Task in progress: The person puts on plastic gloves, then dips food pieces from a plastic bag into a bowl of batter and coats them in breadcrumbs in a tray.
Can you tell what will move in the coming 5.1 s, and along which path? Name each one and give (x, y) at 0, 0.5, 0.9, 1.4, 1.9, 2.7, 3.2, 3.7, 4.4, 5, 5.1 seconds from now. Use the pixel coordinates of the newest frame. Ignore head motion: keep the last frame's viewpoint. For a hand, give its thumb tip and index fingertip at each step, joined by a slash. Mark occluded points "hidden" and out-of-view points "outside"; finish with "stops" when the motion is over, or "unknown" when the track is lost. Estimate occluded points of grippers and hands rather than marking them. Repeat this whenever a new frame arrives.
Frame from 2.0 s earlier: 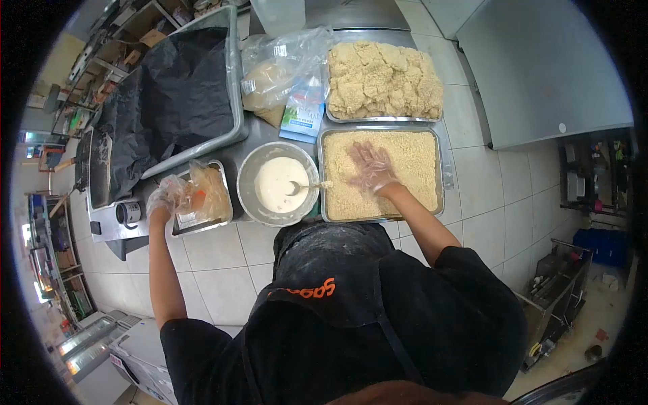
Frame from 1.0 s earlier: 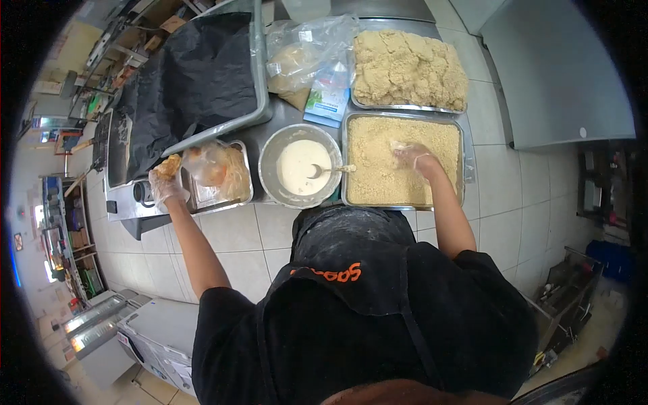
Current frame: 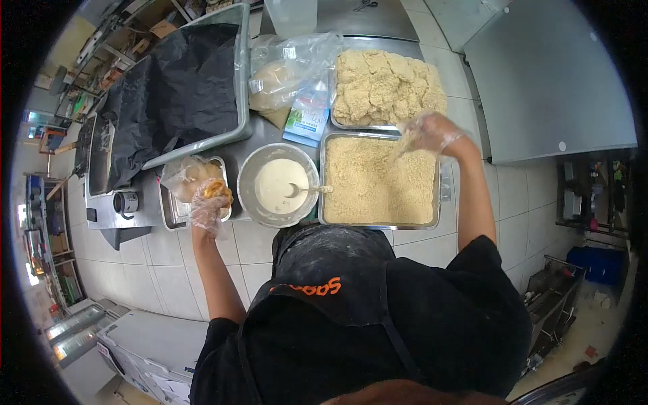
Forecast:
metal spoon: (306, 189) (306, 189) (306, 189) hidden hidden (303, 189) (307, 174) (300, 193) (304, 198) (307, 193) (307, 193)
chicken piece: (404, 143) (407, 80) hidden hidden hidden hidden hidden hidden hidden hidden hidden
chicken piece: (216, 191) (275, 191) (282, 180) (275, 180) (266, 182) (262, 175) (277, 204) (267, 183) (273, 188) (257, 186) (249, 187)
left hand: (225, 199)/(219, 180) (278, 194)/(278, 182) (271, 178)/(276, 170) (261, 186)/(262, 181) (235, 186)/(237, 176) (260, 181)/(260, 173) (275, 207)/(275, 203) (278, 204)/(273, 194) (267, 192)/(261, 189) (254, 188)/(247, 188) (254, 188)/(248, 189)
right hand: (410, 153)/(412, 131) (412, 81)/(407, 68) (321, 158)/(318, 138) (281, 177)/(286, 166) (265, 165)/(272, 161) (313, 185)/(320, 182) (333, 187)/(333, 185) (319, 190)/(320, 188) (328, 199)/(329, 197) (423, 183)/(432, 175) (432, 194)/(442, 192)

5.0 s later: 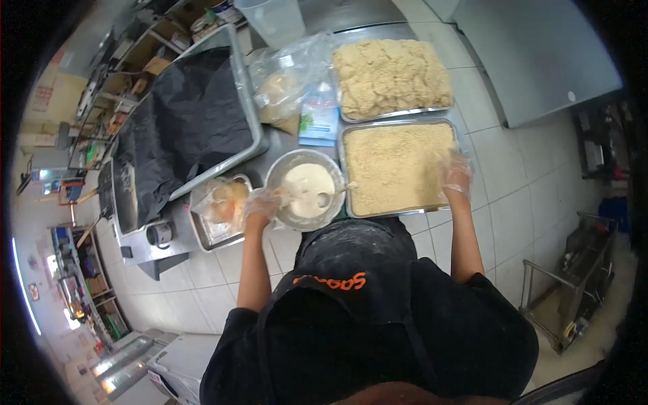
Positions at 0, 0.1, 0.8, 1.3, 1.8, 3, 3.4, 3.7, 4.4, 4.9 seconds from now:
chicken piece: (283, 195) (276, 197) (386, 168) hidden hidden (378, 164) (386, 156) (386, 156) hidden hidden
chicken piece: hidden hidden hidden hidden hidden (199, 195) (202, 203) (256, 207) (301, 205) (300, 197)
left hand: (281, 197)/(274, 199) (281, 198)/(275, 200) (351, 171)/(349, 167) (267, 190)/(266, 193) (191, 199)/(190, 202) (207, 195)/(201, 195) (191, 190)/(203, 193) (254, 191)/(258, 184) (303, 210)/(300, 199) (301, 198)/(300, 197)
right hand: (443, 161)/(450, 152) (455, 170)/(463, 166) (434, 181)/(445, 163) (394, 157)/(396, 149) (385, 168)/(383, 149) (382, 178)/(382, 167) (401, 192)/(391, 182) (424, 180)/(423, 157) (378, 178)/(380, 146) (408, 155)/(413, 144)

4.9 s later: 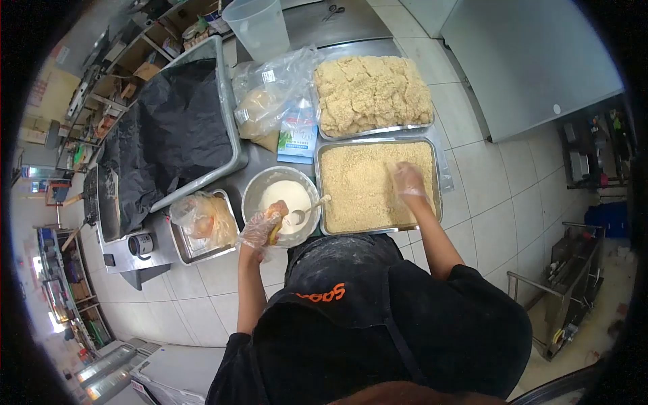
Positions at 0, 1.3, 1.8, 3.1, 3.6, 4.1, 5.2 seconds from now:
chicken piece: hidden (417, 97) (403, 78) hidden hidden hidden hidden
chicken piece: (275, 215) (266, 220) (260, 207) (272, 207) (279, 212) (268, 208) (361, 191)
left hand: (276, 215)/(276, 215) (274, 218)/(269, 219) (265, 206)/(260, 206) (290, 222)/(282, 215) (272, 215)/(268, 212) (257, 209)/(249, 210) (262, 197)/(263, 192)
right hand: (386, 173)/(391, 162) (427, 102)/(418, 86) (408, 75)/(400, 67) (314, 205)/(322, 207) (328, 212)/(338, 210) (399, 187)/(406, 171) (391, 197)/(393, 180)

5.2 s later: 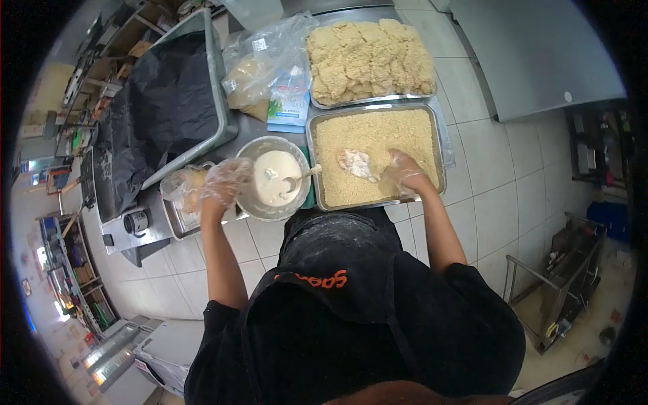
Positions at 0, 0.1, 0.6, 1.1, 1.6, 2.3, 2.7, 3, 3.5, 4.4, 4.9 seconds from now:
clear plastic bag of chicken: (185, 188) (185, 188) (191, 197) (207, 193) (206, 193) (209, 192) (207, 187) (209, 188) (204, 188) (212, 187) (211, 189)
chicken piece: (356, 164) (356, 164) (358, 159) (360, 155) (362, 150) (361, 154) (361, 154) hidden hidden (360, 143) (392, 105)
left hand: (245, 170)/(248, 164) (219, 180)/(219, 172) (166, 190)/(167, 183) (193, 196)/(192, 184) (194, 200)/(194, 190) (203, 200)/(201, 193) (192, 200)/(195, 192) (204, 201)/(200, 190) (182, 200)/(178, 192) (200, 194)/(199, 192) (206, 191)/(201, 193)
right hand: (387, 170)/(390, 152) (378, 166)/(378, 146) (382, 153)/(373, 138) (338, 177)/(338, 145) (359, 162)/(361, 140) (373, 191)/(362, 182) (394, 168)/(409, 148) (359, 156)/(365, 136) (344, 163)/(353, 133) (363, 152)/(372, 137) (409, 105)/(399, 90)

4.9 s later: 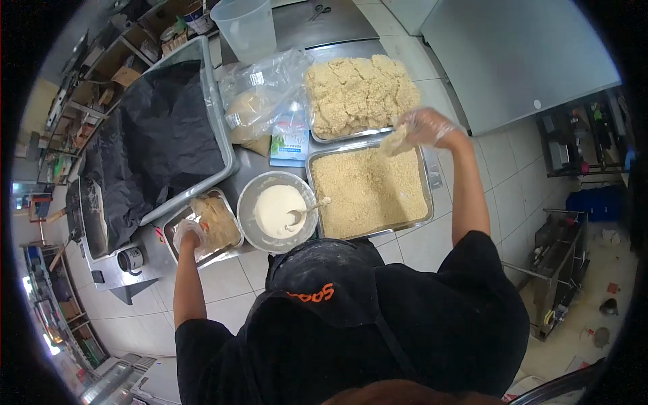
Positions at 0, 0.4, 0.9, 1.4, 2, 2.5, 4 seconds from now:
clear plastic bag of chicken: (211, 224) (207, 225) (205, 226) (194, 234) (205, 227) (197, 230) (197, 230)
chicken piece: (396, 141) (396, 76) hidden hidden hidden hidden hidden
chicken piece: hidden hidden hidden (169, 243) (191, 234) (252, 222) (264, 225)
left hand: (206, 226)/(200, 229) (191, 236)/(187, 230) (193, 237)/(184, 232) (169, 250)/(166, 246) (191, 232)/(190, 224) (243, 216)/(248, 215) (272, 222)/(261, 218)
right hand: (410, 140)/(401, 126) (403, 79)/(393, 65) (234, 196)/(220, 171) (194, 223)/(195, 221) (285, 188)/(285, 178) (316, 207)/(320, 208) (322, 198)/(326, 197)

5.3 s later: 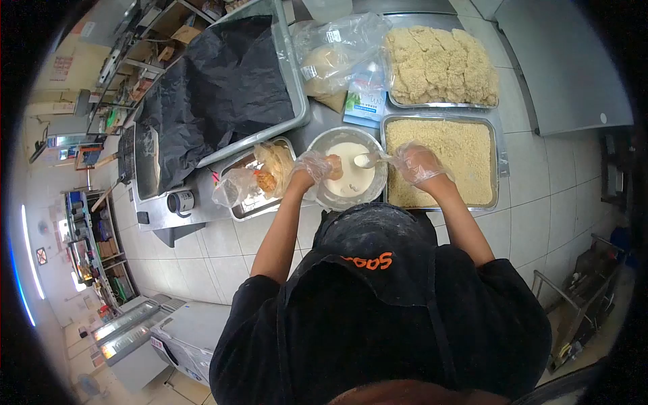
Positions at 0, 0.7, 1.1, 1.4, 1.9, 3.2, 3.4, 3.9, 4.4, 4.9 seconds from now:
metal spoon: (375, 159) (374, 167) (369, 177) (372, 178) (375, 188) (375, 177) stops
chicken piece: (332, 167) (345, 170) (341, 170) (338, 172) (343, 165) (333, 160) (380, 154) (425, 161) hidden hidden
left hand: (339, 168)/(335, 164) (337, 159)/(332, 152) (353, 184)/(347, 176) (344, 181)/(338, 176) (337, 159)/(332, 158) (350, 164)/(339, 157) (390, 161)/(384, 155) (377, 150)/(371, 140) (249, 184)/(249, 177) (275, 179)/(264, 174)
right hand: (402, 161)/(407, 162) (392, 168)/(393, 165) (388, 172)/(393, 175) (393, 175)/(402, 175) (391, 189)/(398, 184) (495, 169)/(502, 164) (493, 167)/(502, 157) (451, 169)/(450, 157) (451, 154)/(443, 134) unknown

